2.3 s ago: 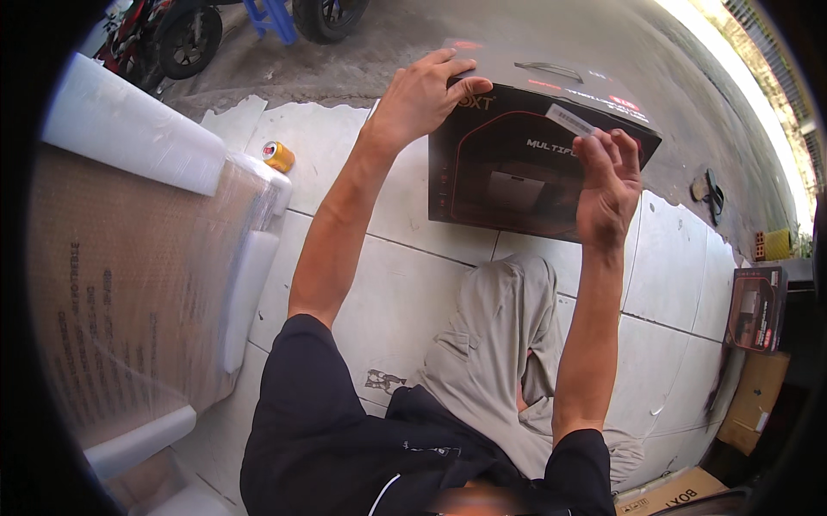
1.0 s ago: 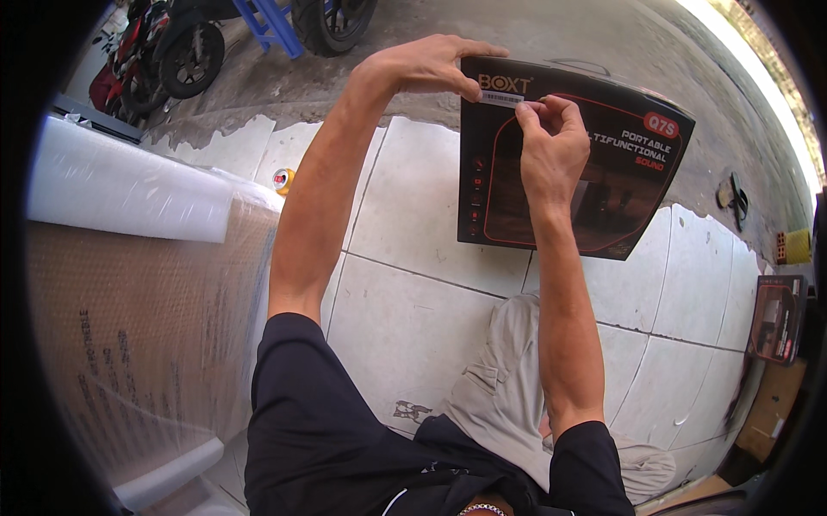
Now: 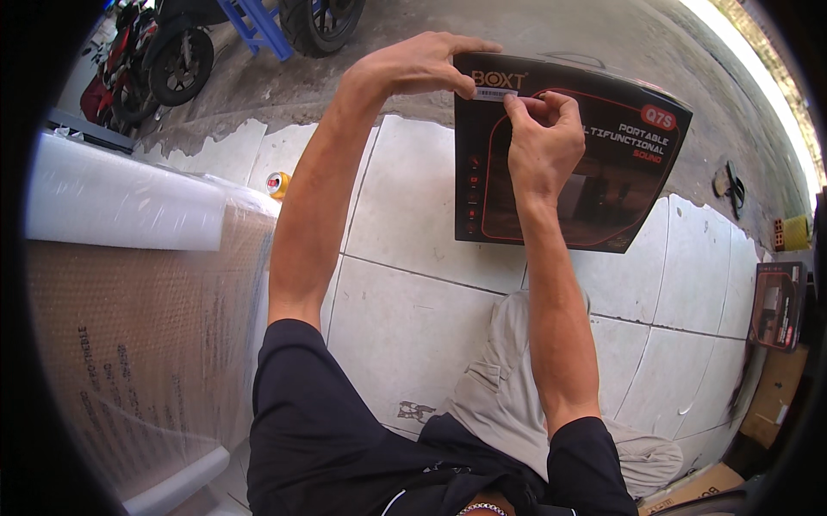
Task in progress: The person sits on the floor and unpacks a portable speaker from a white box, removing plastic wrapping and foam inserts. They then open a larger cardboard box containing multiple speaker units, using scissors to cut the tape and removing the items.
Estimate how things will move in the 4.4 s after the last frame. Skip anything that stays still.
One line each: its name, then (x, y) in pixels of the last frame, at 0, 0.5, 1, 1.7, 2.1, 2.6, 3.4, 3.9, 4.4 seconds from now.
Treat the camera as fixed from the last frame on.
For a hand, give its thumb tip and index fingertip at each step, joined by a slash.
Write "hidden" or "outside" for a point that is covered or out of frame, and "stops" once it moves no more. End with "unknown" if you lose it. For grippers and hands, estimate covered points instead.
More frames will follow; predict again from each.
black and red speaker box: (566, 151) (564, 152) (536, 163) (652, 239) (742, 300) (766, 301) stops
small white barcode sticker: (495, 94) (492, 94) (472, 128) (727, 244) (773, 285) (793, 304) hidden hidden hidden
red-handled scissors: hidden hidden hidden (601, 493) (601, 493) (601, 493) (601, 493) (587, 491) outside
left hand: (466, 97)/(493, 51) (457, 103)/(492, 53) (472, 135)/(474, 64) (606, 269)/(626, 209) (746, 300)/(754, 265) (613, 384)/(623, 365) (639, 478)/(646, 473) (584, 486)/(587, 491) (566, 481)/(567, 488)
right hand: (516, 98)/(537, 99) (495, 103)/(584, 101) (621, 167)/(673, 185) (674, 333)/(702, 333) (741, 350)/(742, 371) (643, 467)/(644, 470) outside (505, 508)/(513, 510) outside

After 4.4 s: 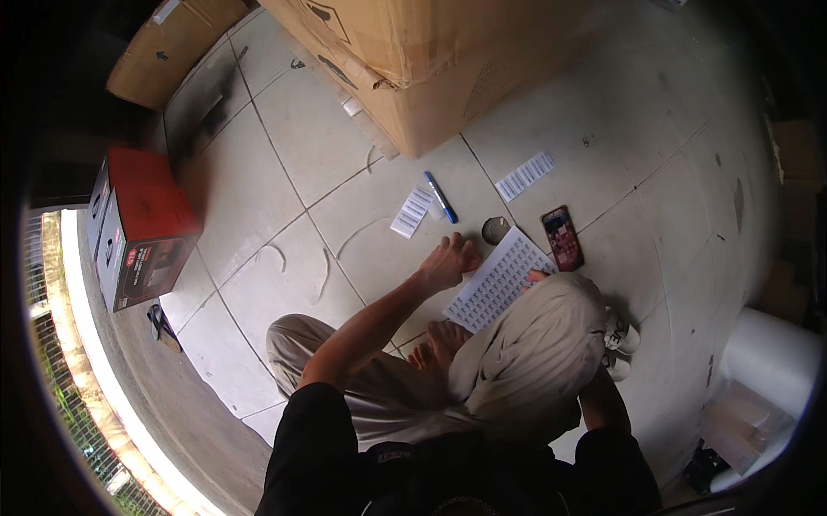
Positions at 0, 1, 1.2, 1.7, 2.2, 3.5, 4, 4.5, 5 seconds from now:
red-handled scissors: (478, 239) (775, 358) hidden hidden hidden hidden hidden hidden hidden
large brown BOXT cardboard carton: (433, 32) (433, 32) (433, 32) (433, 32) (433, 32) outside outside hidden hidden
left hand: (462, 271)/(471, 254) (741, 409)/(817, 279) unknown
right hand: (533, 283)/(538, 271) (628, 342)/(579, 243) unknown

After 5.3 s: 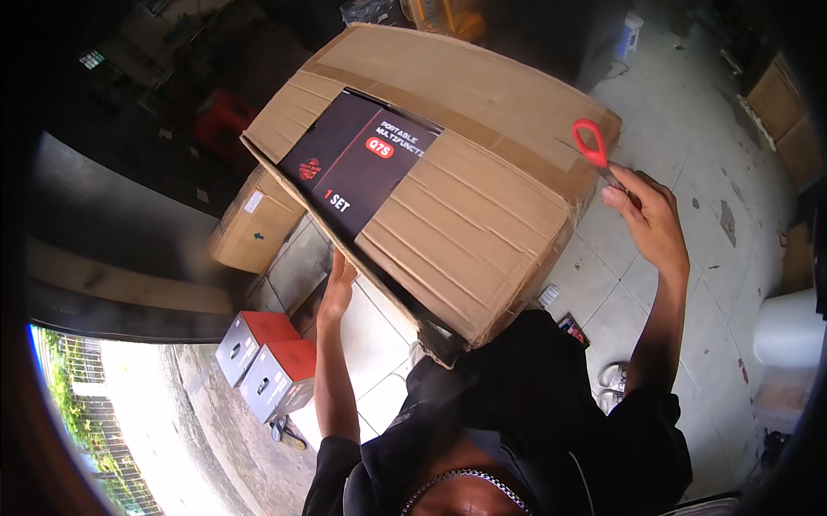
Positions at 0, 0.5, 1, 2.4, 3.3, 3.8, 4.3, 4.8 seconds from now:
red-handled scissors: (603, 168) (598, 235) (631, 179) (597, 170) (483, 129) (562, 164) (555, 139) (593, 143)
large brown BOXT cardboard carton: (426, 187) (417, 185) (422, 179) (427, 185) (422, 148) (456, 133) (465, 110) (443, 105)
left hand: (353, 257)/(342, 236) (501, 165)/(530, 125) (488, 124)/(513, 105) (251, 141)/(244, 137) (351, 184)/(349, 164) (496, 110)/(478, 116) (402, 37)/(387, 70) (389, 137)/(370, 119)
right hand: (607, 189)/(604, 166) (622, 241)/(616, 229) (661, 192)/(647, 174) (602, 173)/(580, 178) (484, 135)/(483, 150) (565, 185)/(566, 192) (552, 151)/(550, 161) (573, 169)/(583, 134)

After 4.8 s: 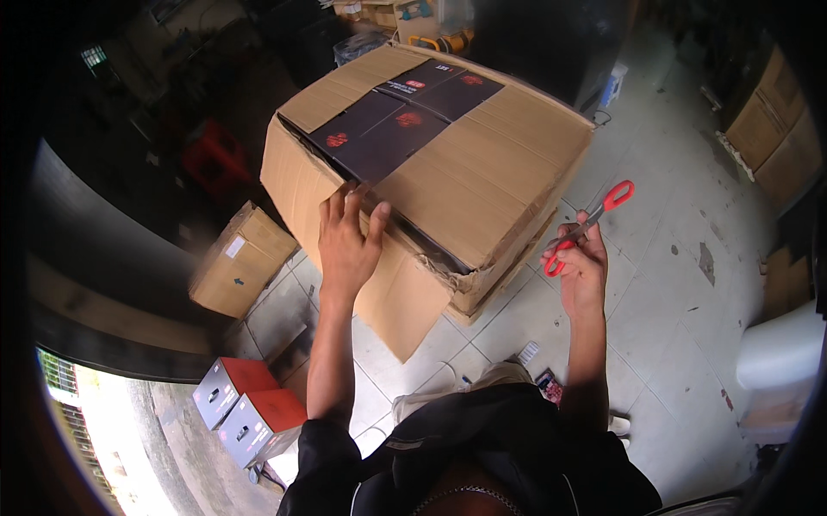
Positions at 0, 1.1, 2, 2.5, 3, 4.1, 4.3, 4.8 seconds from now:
red-handled scissors: (585, 224) (626, 167) (575, 135) (563, 131) (556, 112) (578, 124) (638, 217) (608, 410)
large brown BOXT cardboard carton: (433, 168) (448, 182) (446, 193) (430, 197) (424, 187) (427, 181) (401, 176) (401, 176)
black and red speaker box: (388, 148) (388, 148) (388, 148) (388, 148) (456, 184) (171, 302) (291, 451) (388, 457)
left hand: (383, 214)/(364, 191) (356, 117)/(344, 113) (292, 106)/(273, 116) (430, 173)/(431, 156) (460, 160)/(431, 170) unknown
right hand: (565, 252)/(577, 214) (634, 152)/(617, 155) (578, 124)/(585, 123) (568, 121)/(572, 118) (539, 106)/(539, 101) (564, 99)/(564, 93) (645, 186)/(646, 170) (612, 394)/(611, 391)

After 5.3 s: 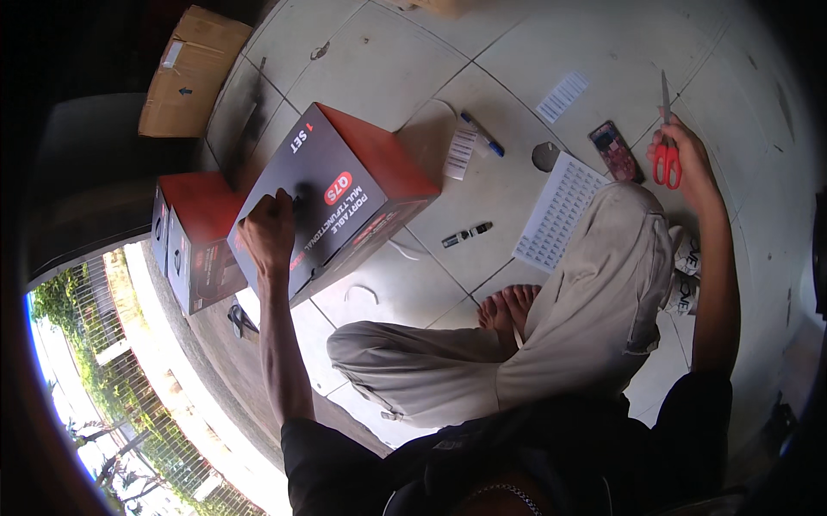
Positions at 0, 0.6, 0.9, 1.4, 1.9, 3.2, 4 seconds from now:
red-handled scissors: (667, 139) (518, 107) (528, 125) stops
black and red speaker box: (333, 200) (349, 223) (361, 243) (354, 264) (354, 297) (340, 276) (362, 247)
left hand: (277, 189)/(276, 214) (327, 184)/(316, 202) (365, 246)/(336, 236) (381, 265)/(356, 260) (352, 302)/(326, 309) (336, 243)/(321, 231) (432, 265)/(430, 261)
right hand: (663, 125)/(656, 114) (512, 106)/(520, 95) (470, 160)/(452, 148) (462, 130)/(458, 109) (384, 133)/(391, 97) (405, 52)/(401, 38) (387, 271)/(367, 277)

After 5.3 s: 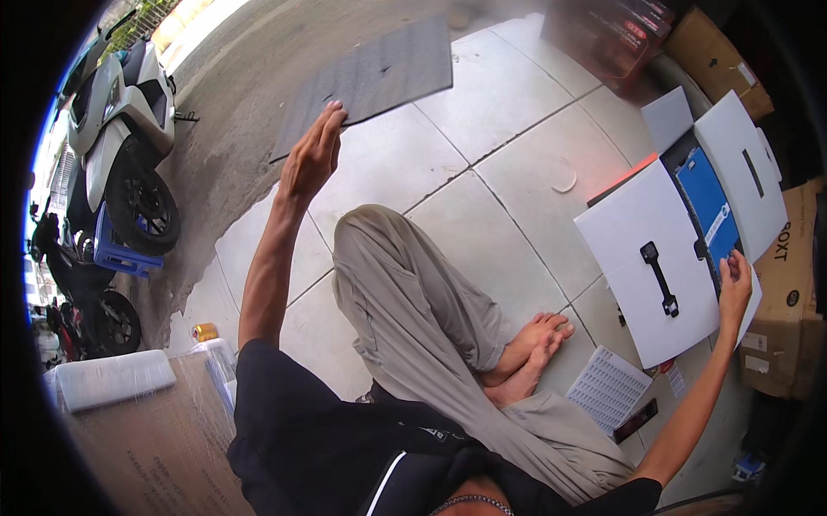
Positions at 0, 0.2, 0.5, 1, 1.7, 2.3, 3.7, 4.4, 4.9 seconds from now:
dark gray foam sheet: (368, 80) (323, 241) (373, 242) stops
foam tray with blue booklet: (704, 204) (704, 204) (704, 204) (701, 211) (692, 216) (692, 215) (699, 191) (722, 183) (607, 122)
left hand: (339, 137)/(348, 120) (346, 286)/(339, 261) (338, 183)/(341, 177) (693, 239)/(694, 237) (683, 248)/(685, 238) (687, 228)/(693, 227) (691, 211)/(699, 204) (724, 180)/(730, 179) (583, 123)/(611, 107)
right hand: (727, 261)/(734, 252) (715, 241)/(723, 232) (720, 242)/(728, 234) (727, 221)/(725, 208) (717, 221)/(718, 186) (718, 213)/(723, 176) (718, 175)/(724, 154) (749, 151)/(752, 130) (622, 49)/(618, 46)

